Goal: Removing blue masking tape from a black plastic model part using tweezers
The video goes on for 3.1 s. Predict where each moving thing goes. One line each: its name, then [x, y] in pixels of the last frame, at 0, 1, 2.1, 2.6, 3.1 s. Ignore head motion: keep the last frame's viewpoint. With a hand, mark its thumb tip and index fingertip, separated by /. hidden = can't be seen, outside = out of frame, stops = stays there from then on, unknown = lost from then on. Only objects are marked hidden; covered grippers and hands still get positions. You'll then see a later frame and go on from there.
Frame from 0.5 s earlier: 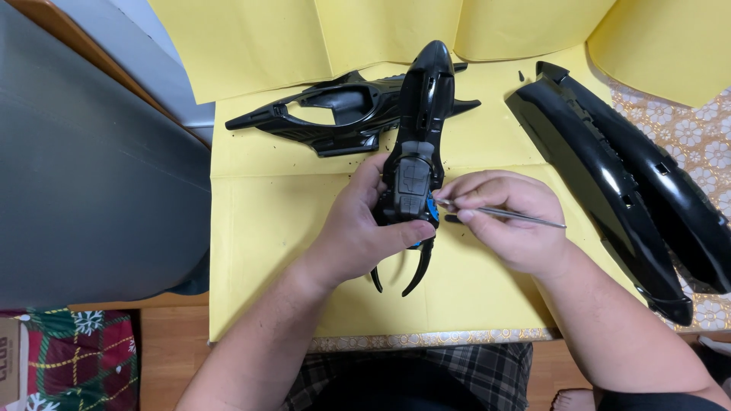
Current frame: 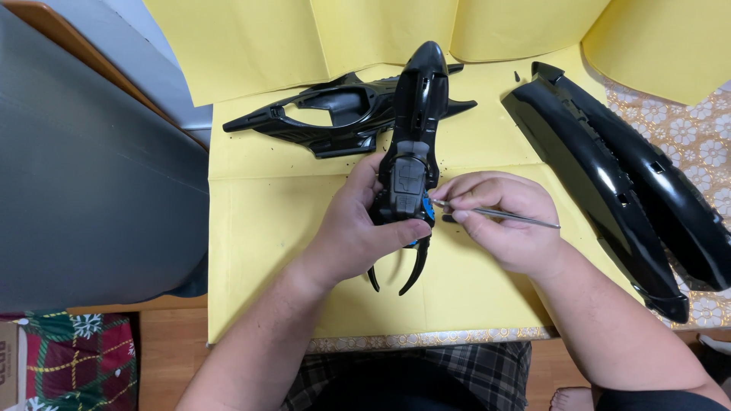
black plastic model part with blue tape: [412, 160] [411, 159] [417, 161] [412, 163] [433, 193]
metal tweezers: [498, 213] [497, 211] [502, 215] [501, 224] [510, 239]
left hand: [426, 228]/[406, 159] [426, 228]/[407, 160] [426, 233]/[410, 163] [423, 233]/[405, 158] [421, 252]/[413, 171]
right hand: [455, 213]/[456, 211] [455, 212]/[457, 210] [459, 213]/[461, 211] [458, 218]/[459, 217] [463, 228]/[463, 229]

